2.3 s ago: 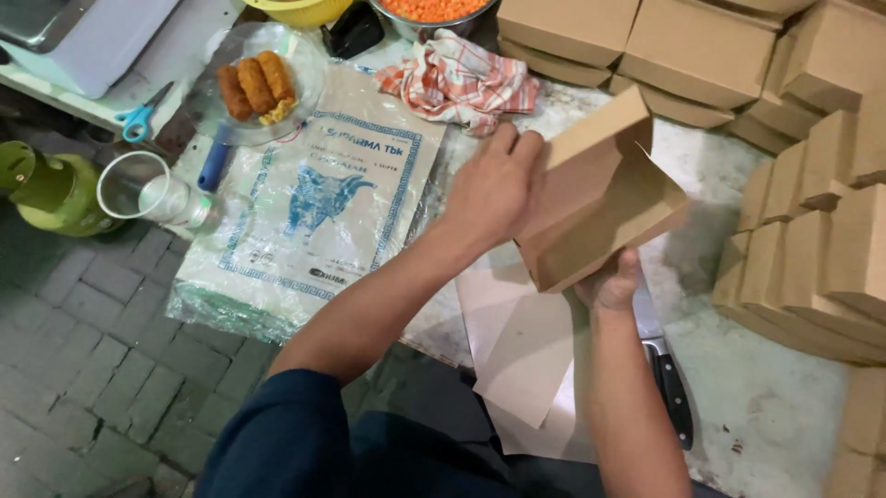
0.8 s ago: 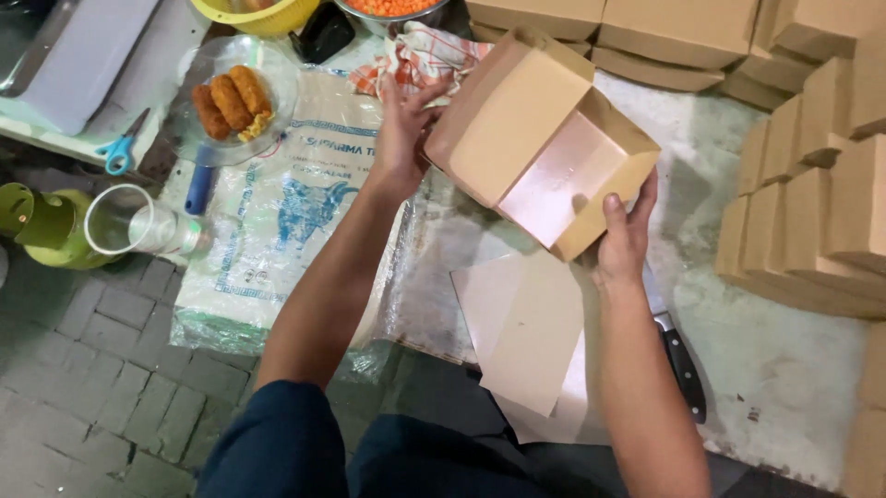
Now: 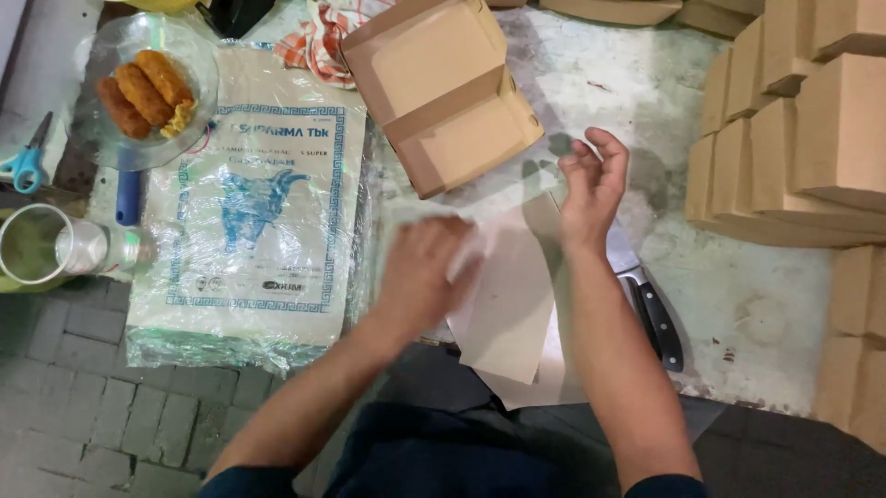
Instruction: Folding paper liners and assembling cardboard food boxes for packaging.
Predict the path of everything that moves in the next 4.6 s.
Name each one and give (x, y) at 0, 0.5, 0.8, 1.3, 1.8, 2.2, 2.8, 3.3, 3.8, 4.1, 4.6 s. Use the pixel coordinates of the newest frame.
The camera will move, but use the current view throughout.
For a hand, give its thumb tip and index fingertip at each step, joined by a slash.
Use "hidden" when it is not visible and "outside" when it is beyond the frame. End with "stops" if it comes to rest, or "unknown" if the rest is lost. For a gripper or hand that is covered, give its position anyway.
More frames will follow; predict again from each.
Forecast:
brown cardboard food box: (443, 91) (443, 91) (443, 91) (443, 91) (443, 91) (443, 91) (443, 91) (443, 91) (443, 91) (431, 114) (429, 117)
small brown paper liner: (509, 307) (512, 302) (468, 263) (442, 117) (443, 149) (448, 160) (449, 167) (441, 168) (451, 168) (447, 169) (441, 171)
left hand: (476, 263)/(474, 226) (494, 362)/(511, 345) (418, 267)/(447, 249) (389, 144)/(391, 123) (386, 166)/(374, 145) (402, 178)/(386, 150) (389, 191)/(377, 162) (387, 199)/(379, 167) (435, 226)/(405, 192) (429, 228)/(392, 205) (432, 242)/(404, 200)
right hand: (565, 157)/(594, 133) (564, 166)/(579, 145) (558, 162)/(571, 143) (527, 171)/(550, 125) (518, 178)/(522, 173) (506, 182)/(526, 161) (513, 175)/(524, 167) (506, 178)/(510, 175) (490, 190)/(499, 172) (486, 186)/(498, 176) (495, 193)/(497, 187)

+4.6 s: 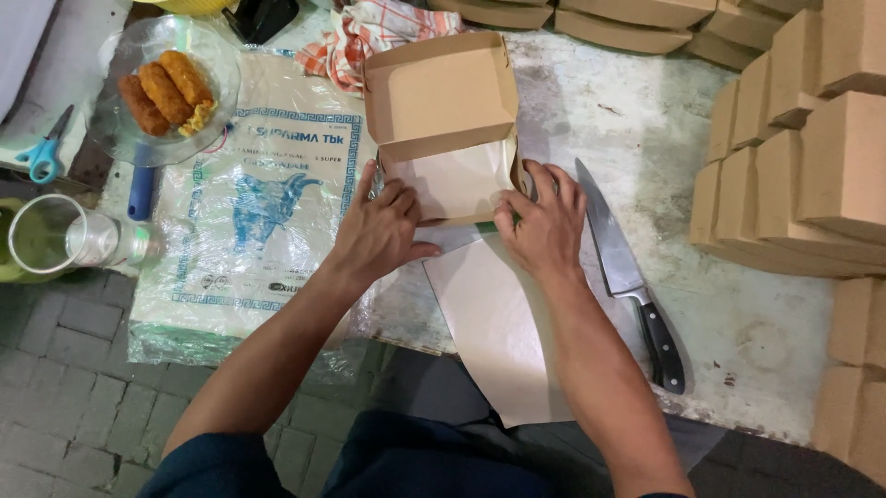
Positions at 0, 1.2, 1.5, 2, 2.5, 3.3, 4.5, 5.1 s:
brown cardboard food box: (443, 127) (440, 137) (442, 136) (445, 138) (440, 135) (434, 137) (439, 142) (477, 192)
left hand: (439, 250)/(413, 208) (442, 271)/(405, 197) (449, 275)/(399, 192) (441, 280)/(420, 191) (439, 282)/(441, 200) (461, 289)/(443, 219) (352, 116)/(368, 111) (414, 248)/(430, 198)
right hand: (504, 205)/(505, 199) (508, 217)/(508, 184) (507, 217)/(510, 183) (506, 221)/(514, 177) (505, 217)/(509, 184) (505, 219)/(510, 171) (490, 227)/(542, 156) (502, 206)/(554, 171)

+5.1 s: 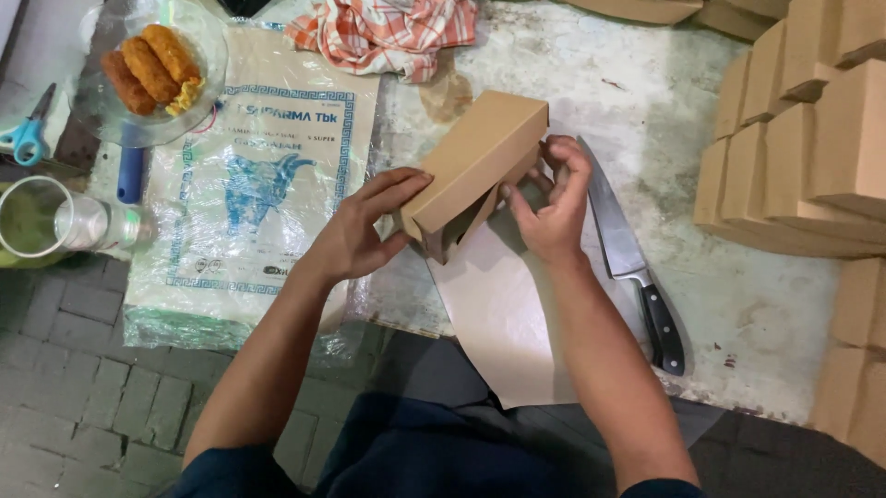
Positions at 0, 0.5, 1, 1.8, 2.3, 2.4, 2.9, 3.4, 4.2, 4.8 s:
brown cardboard food box: (476, 172) (473, 160) (494, 163) (497, 160) (491, 151) (492, 140) (446, 106) (442, 105) outside outside
left hand: (411, 229)/(428, 178) (450, 238)/(427, 215) (466, 263)/(456, 224) (473, 252)/(463, 196) (506, 238)/(510, 174) (501, 230)/(507, 173) (416, 208)/(441, 190) (439, 171)/(435, 117) (751, 47)/outside outside
right hand: (502, 186)/(556, 149) (469, 284)/(493, 154) (473, 240)/(493, 169) (479, 240)/(500, 183) (527, 259)/(527, 170) (539, 253)/(546, 162) (588, 173)/(614, 152) (826, 224)/(730, 233) (429, 453)/(431, 451) (433, 441)/(420, 437)

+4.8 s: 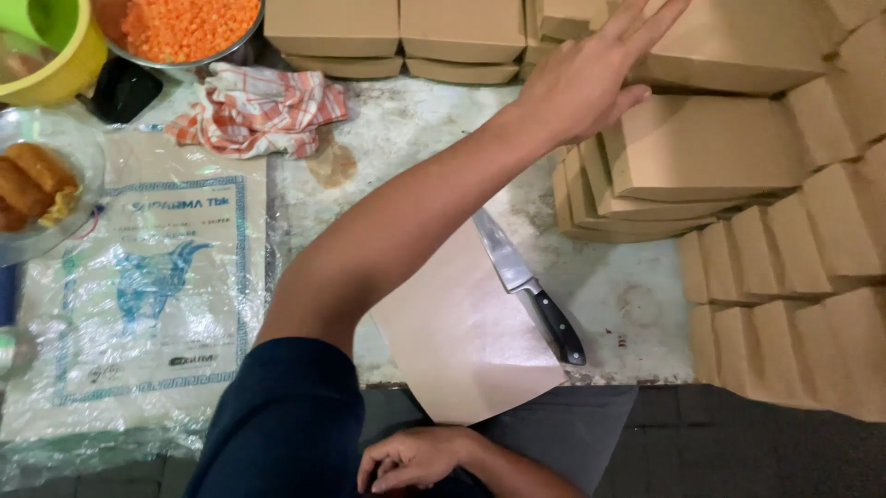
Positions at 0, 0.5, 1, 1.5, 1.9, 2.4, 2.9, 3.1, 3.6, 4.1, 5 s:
brown cardboard food box: (727, 41) (661, 66) stops
large brown paper sheet: (464, 321) (464, 321) (442, 316) (398, 297) (426, 301) (407, 314) (412, 328) (417, 314) (403, 291) stops
left hand: (648, 92)/outside (401, 289)/(400, 260) (428, 403)/(446, 391) (338, 371)/(361, 361) (355, 374)/(353, 375) (354, 351)/(343, 347) (341, 365)/(347, 364) (346, 381)/(363, 376) (347, 347)/(338, 344) (346, 336)/(324, 302) (363, 346)/(356, 307)
right hand: (373, 489)/(361, 491) (370, 491)/(360, 489) (520, 387)/(513, 376) (504, 392)/(491, 341) (503, 353)/(503, 352) (489, 346)/(502, 311) (502, 352)/(527, 336) (476, 354)/(478, 344) (469, 331)/(485, 335) (463, 321)/(486, 325) (464, 319)/(485, 324)

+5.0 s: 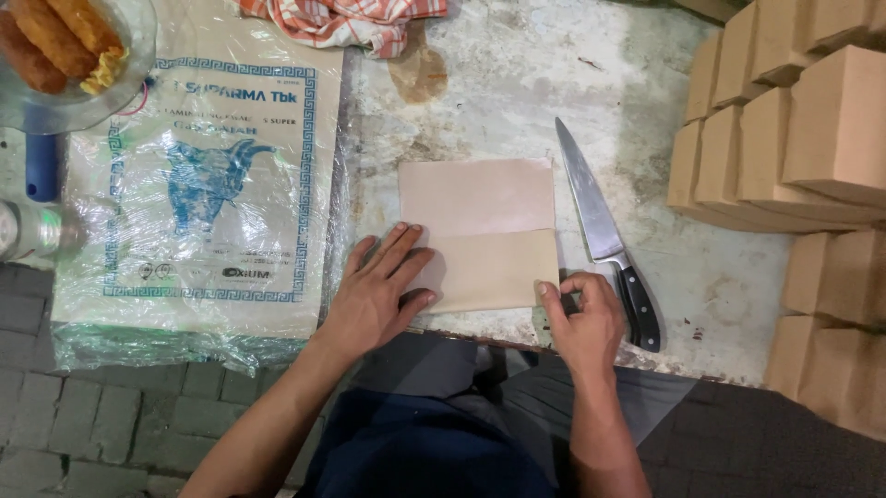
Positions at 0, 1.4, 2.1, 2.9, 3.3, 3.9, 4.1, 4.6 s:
large brown paper sheet: (479, 235) (478, 236) (482, 236) (477, 235) (479, 233) (477, 234) (473, 221) (465, 218)
left hand: (434, 296)/(432, 253) (443, 311)/(433, 250) (444, 311)/(434, 252) (443, 311)/(433, 252) (444, 312)/(435, 251) (443, 312)/(431, 251) (455, 308)/(433, 251) (454, 308)/(432, 251)
right hand: (544, 286)/(565, 295) (545, 285)/(563, 293) (452, 310)/(455, 304) (571, 302)/(575, 308) (467, 308)/(475, 310) (564, 304)/(568, 311) (486, 311)/(491, 312) (505, 278)/(515, 283)

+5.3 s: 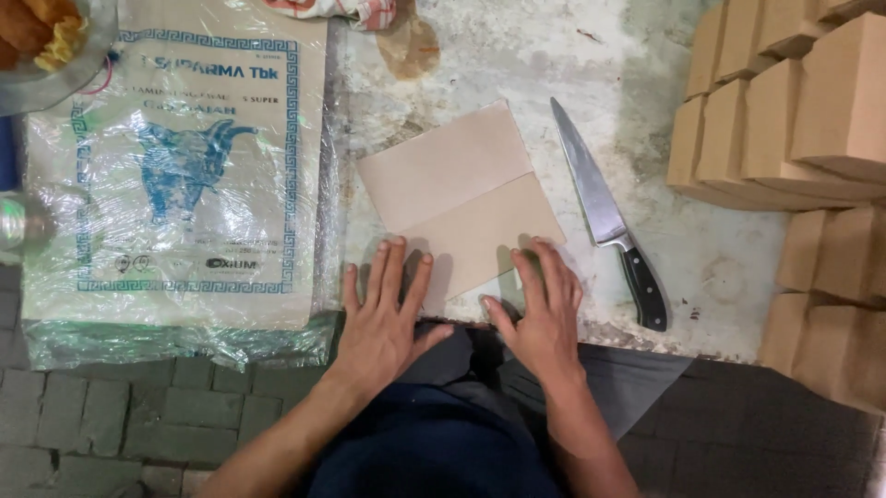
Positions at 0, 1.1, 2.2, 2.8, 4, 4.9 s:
large brown paper sheet: (461, 205) (465, 225) (482, 244) (484, 265) (483, 273) (472, 245)
left hand: (452, 329)/(429, 255) (435, 326)/(449, 314) (420, 298)/(431, 263) (411, 292)/(438, 279) (411, 295)/(421, 288) (414, 296)/(401, 267)
right hand: (486, 294)/(513, 255) (519, 295)/(547, 253) (530, 294)/(535, 273) (542, 279)/(537, 268) (536, 290)/(539, 271) (537, 247)/(556, 238)

